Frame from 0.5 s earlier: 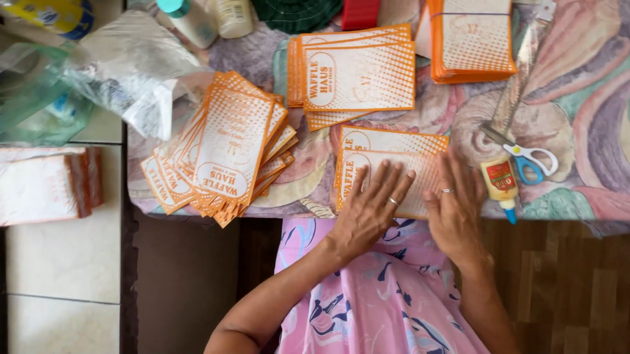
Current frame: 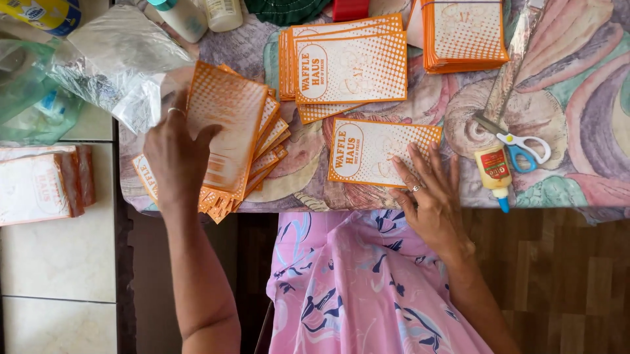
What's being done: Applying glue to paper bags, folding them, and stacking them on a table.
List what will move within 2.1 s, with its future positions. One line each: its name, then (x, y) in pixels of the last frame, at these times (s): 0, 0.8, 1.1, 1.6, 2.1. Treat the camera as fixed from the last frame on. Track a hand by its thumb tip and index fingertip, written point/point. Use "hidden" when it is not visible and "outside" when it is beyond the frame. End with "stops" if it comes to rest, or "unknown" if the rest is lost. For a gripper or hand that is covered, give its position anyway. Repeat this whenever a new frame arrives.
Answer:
orange and white Waffle Haus paper bag: (222, 128) (387, 155) (388, 155) (395, 159) (388, 148)
orange and white Waffle Haus paper bag: (384, 153) hidden hidden (373, 136) hidden
left hand: (221, 126)/(183, 93) (371, 168)/(370, 173) (369, 175)/(363, 172) (385, 152)/(367, 155) (432, 199)/(432, 196)
right hand: (388, 192)/(392, 160) (463, 180)/(459, 166) (449, 182)/(448, 181) (438, 184)/(450, 170) (449, 170)/(432, 139)

